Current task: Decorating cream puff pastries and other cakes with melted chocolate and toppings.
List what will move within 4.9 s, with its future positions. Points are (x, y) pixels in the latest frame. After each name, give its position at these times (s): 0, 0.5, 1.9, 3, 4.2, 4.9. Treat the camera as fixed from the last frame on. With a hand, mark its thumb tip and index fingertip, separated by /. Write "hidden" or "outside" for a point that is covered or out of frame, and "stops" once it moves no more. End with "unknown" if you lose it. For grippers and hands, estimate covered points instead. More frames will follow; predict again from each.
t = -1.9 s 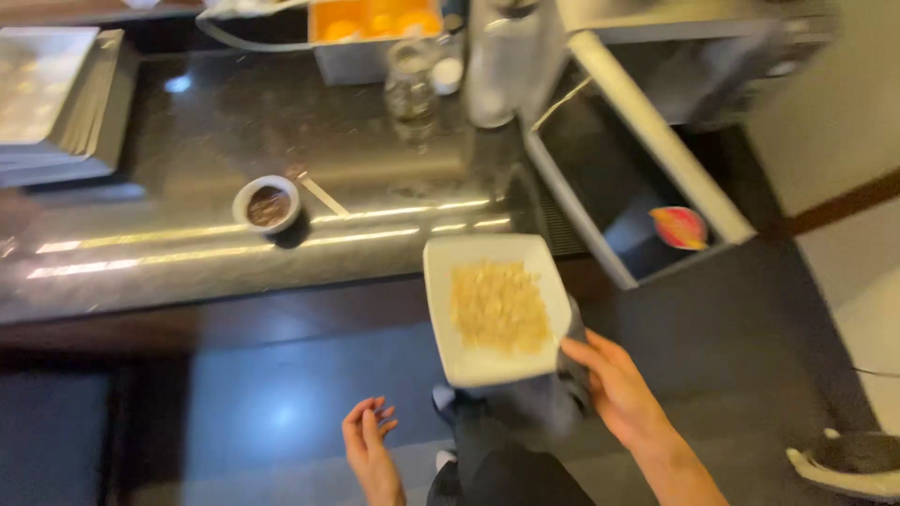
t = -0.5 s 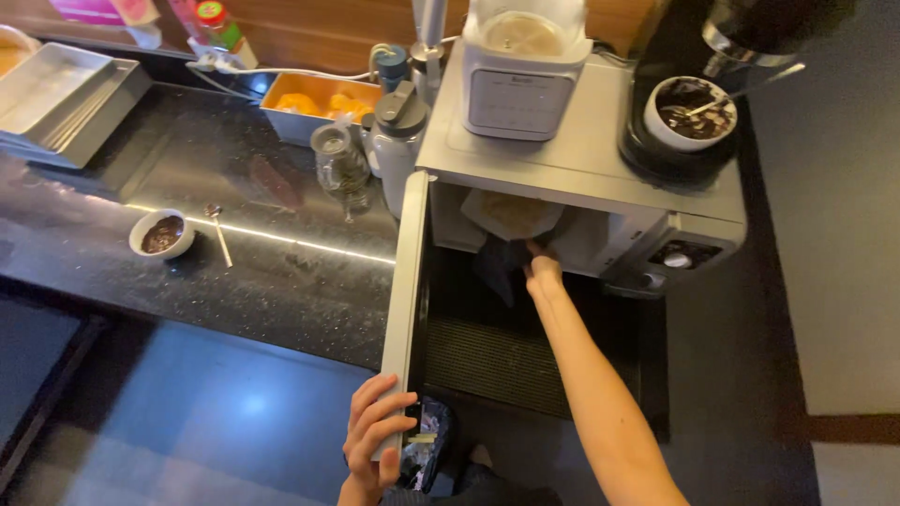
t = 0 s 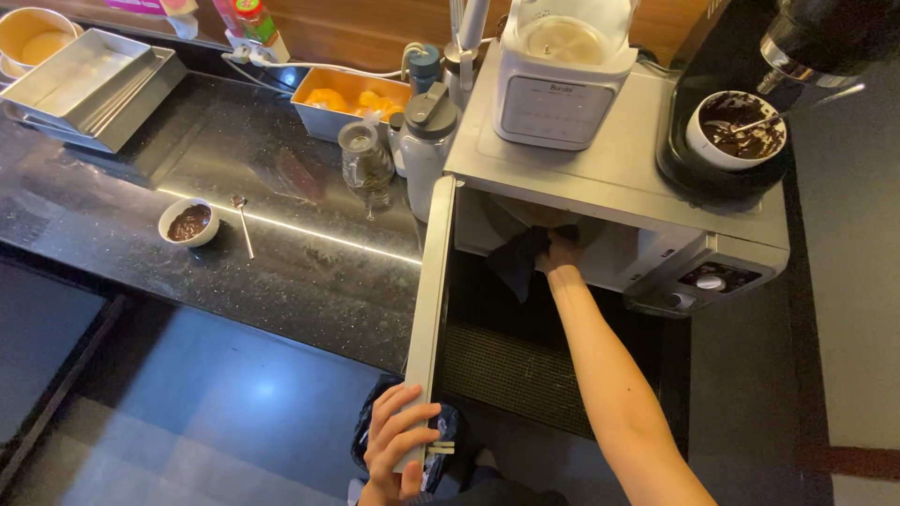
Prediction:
dark gray cloth: (522, 257) (531, 258) (549, 258) (344, 278) stops
microwave door: (430, 312) (430, 311) (458, 311) (549, 272) (527, 260) (527, 255)
left hand: (416, 454)/(432, 426) (408, 453)/(427, 428) (454, 459)/(465, 427) (696, 328)/(714, 294) (672, 292)/(702, 262) (671, 289)/(702, 258)
right hand: (551, 227)/(557, 222) (550, 250)/(558, 225) (543, 236)/(546, 222) (716, 331)/(720, 333) (617, 324)/(609, 295) (627, 309)/(624, 274)

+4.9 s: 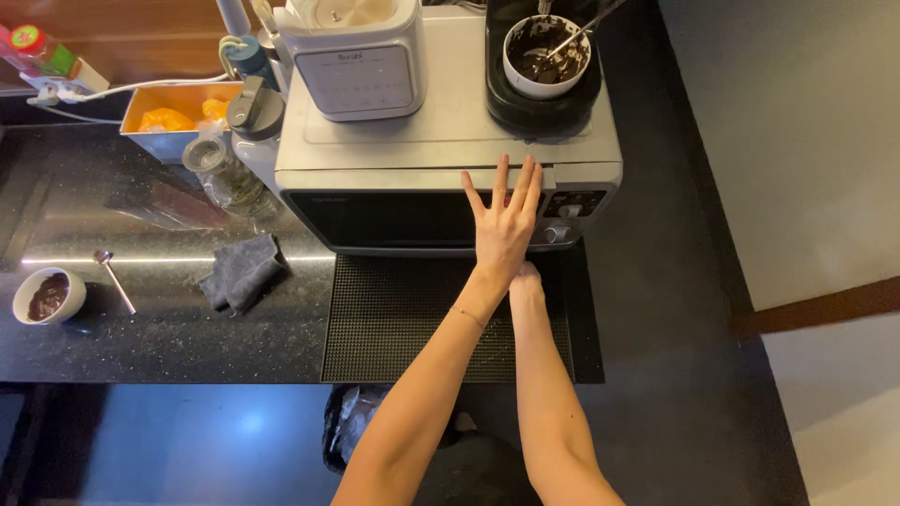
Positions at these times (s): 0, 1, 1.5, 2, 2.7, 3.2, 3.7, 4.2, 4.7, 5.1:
microwave door: (415, 212) (423, 235) (423, 235) (423, 235) hidden hidden hidden hidden hidden hidden
small white bowl of melted chocolate: (49, 297) (49, 297) (49, 297) (49, 297) (54, 317) outside outside outside outside outside
long thin metal spoon: (117, 282) (117, 282) (117, 282) (117, 282) (141, 298) outside outside outside outside outside
left hand: (523, 200)/(536, 164) (512, 204)/(522, 161) outside outside (77, 331)/outside (42, 333)/(38, 327) outside outside outside outside
right hand: (521, 237)/(508, 206) (538, 242)/(548, 241) (567, 265)/(580, 253) (336, 369)/(342, 364) (166, 312)/(176, 309) unknown

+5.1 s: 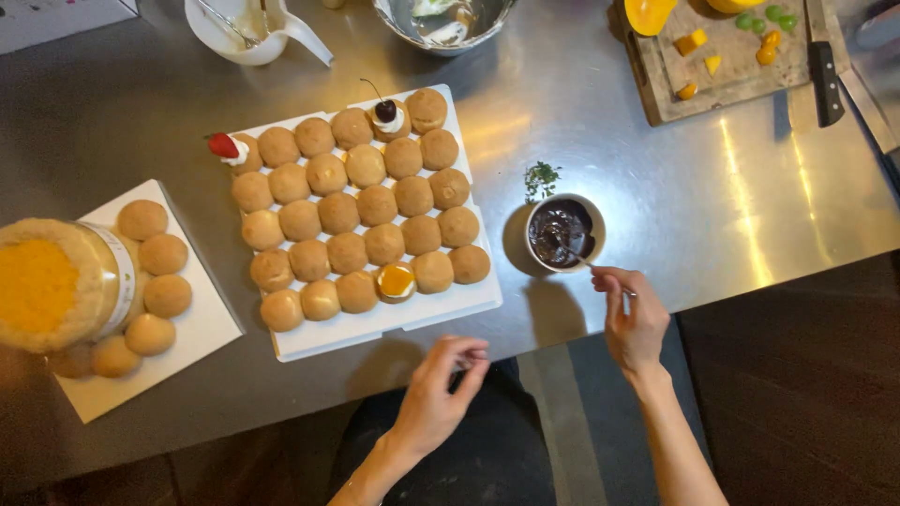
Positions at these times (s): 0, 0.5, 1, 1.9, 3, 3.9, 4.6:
long thin metal spoon: (588, 264) (633, 251) (633, 251) (612, 224) (589, 157) (357, 159) (308, 201)
white board of cream puffs: (363, 221) (387, 216) (404, 227) (395, 232) stops
strawberry-topped cream puff: (236, 152) (236, 152) (236, 152) (236, 152) (277, 176) (242, 174) (218, 180)
left hand: (476, 361)/(476, 343) (279, 356)/(275, 328) (281, 378)/(276, 346) (303, 381)/(282, 358) (301, 191)/(239, 171) (285, 184)/(217, 154) (268, 185)/(197, 160)
right hand: (613, 277)/(607, 271) (563, 302)/(551, 282) (557, 299)/(551, 284) (617, 227)/(610, 226) (631, 172)/(613, 183) (377, 155)/(368, 161) (304, 216)/(294, 207)

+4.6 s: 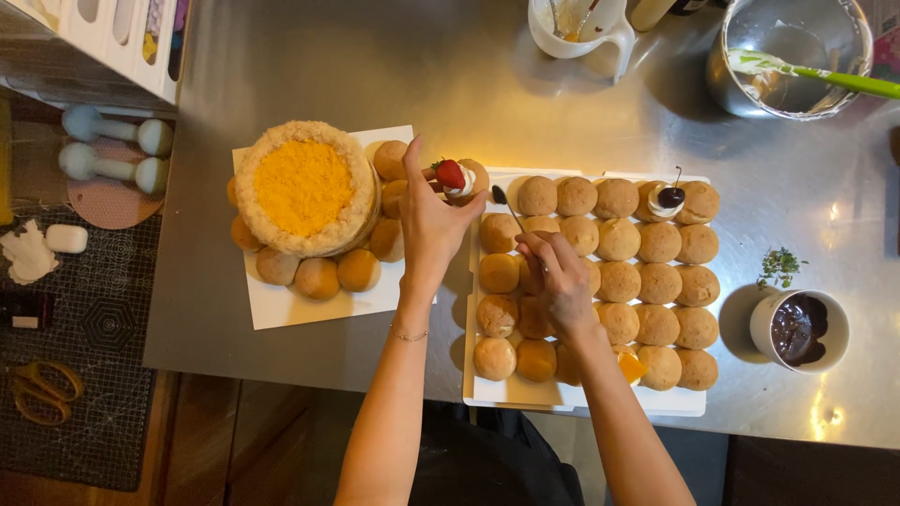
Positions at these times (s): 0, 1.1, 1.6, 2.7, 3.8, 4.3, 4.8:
long thin metal spoon: (520, 225) (646, 234) (765, 314) (796, 366) (645, 224) (569, 215) (615, 218)
strawberry-topped cream puff: (460, 179) (493, 186) (495, 187) (520, 182) stops
plain cream puff: (536, 195) (536, 195) (536, 195) (505, 168) (530, 116) (477, 134) (489, 136)
left hand: (486, 193)/(419, 135) (513, 198)/(457, 141) (512, 208)/(463, 143) (524, 196)/(512, 160) (534, 108)/(533, 75) (501, 147)/(478, 110) (521, 151)/(489, 104)
right hand: (522, 246)/(522, 236) (708, 259)/(669, 252) (837, 365)/(790, 346) (819, 387)/(806, 378) (687, 258)/(669, 251) (569, 242)/(572, 231) (649, 230)/(628, 227)

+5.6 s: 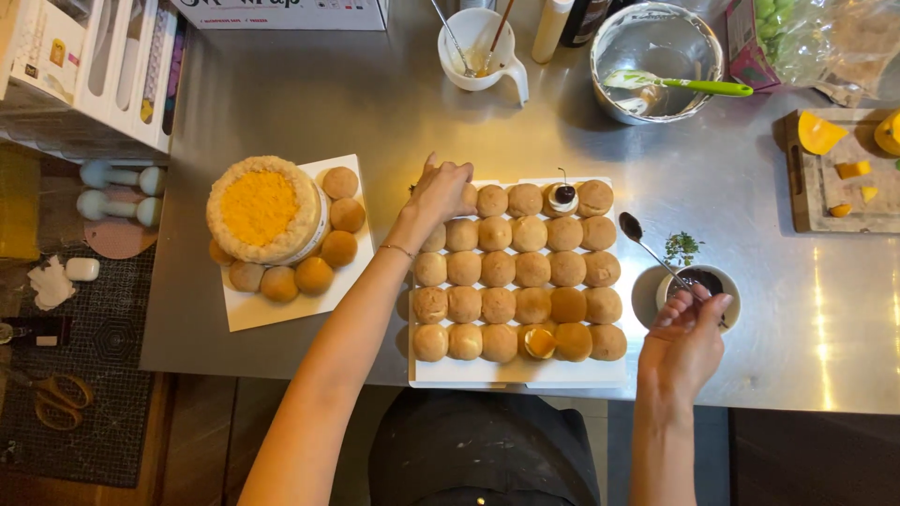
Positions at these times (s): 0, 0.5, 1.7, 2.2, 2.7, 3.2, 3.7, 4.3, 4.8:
long thin metal spoon: (668, 268) (730, 287) (682, 332) (686, 332) (643, 280) (496, 226) (500, 226) (585, 243) (690, 303)
plain cream puff: (463, 198) (453, 201) hidden (442, 206) stops
plain cream puff: (491, 201) (491, 201) (483, 191) (439, 141) (391, 164) (374, 165) (387, 166) (470, 188) (476, 205)
left hand: (475, 213)/(468, 180) (475, 194)/(449, 187) (486, 202)/(479, 174) (401, 122)/(425, 128) (378, 161)/(395, 153) (390, 172)/(389, 153) (409, 173)/(402, 151) (485, 202)/(476, 168) (490, 207)/(480, 193)
right hand: (730, 300)/(696, 291) (799, 325)/(754, 310) (688, 347)/(682, 340) (721, 366)/(702, 349) (694, 309)/(662, 302) (498, 242)/(497, 234) (510, 233)/(508, 232) (638, 270)/(614, 264) (747, 342)/(709, 321)

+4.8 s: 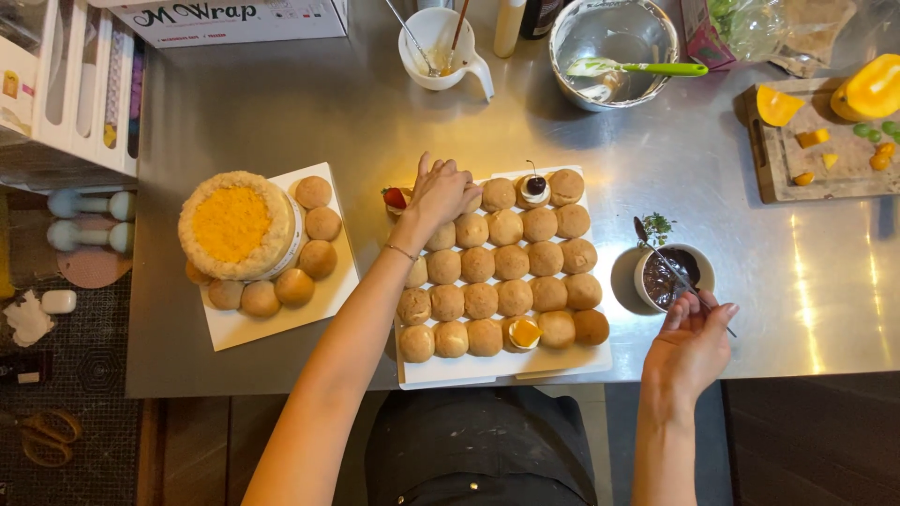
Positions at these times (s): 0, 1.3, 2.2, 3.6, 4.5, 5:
long thin metal spoon: (682, 277) (770, 300) (700, 301) (554, 220) (520, 211) (557, 218)
plain cream puff: (498, 194) (498, 194) (498, 194) (426, 171) (411, 179) (425, 170)
left hand: (479, 198)/(468, 185) (356, 196)/(375, 191) (440, 186)/(422, 173) (390, 165)/(428, 165) (409, 180)/(418, 169) (437, 177)/(422, 153)
right hand: (740, 310)/(701, 293) (822, 349)/(789, 327) (727, 326)/(708, 319) (591, 242)/(575, 236) (526, 227)/(525, 221) (603, 233)/(583, 230)

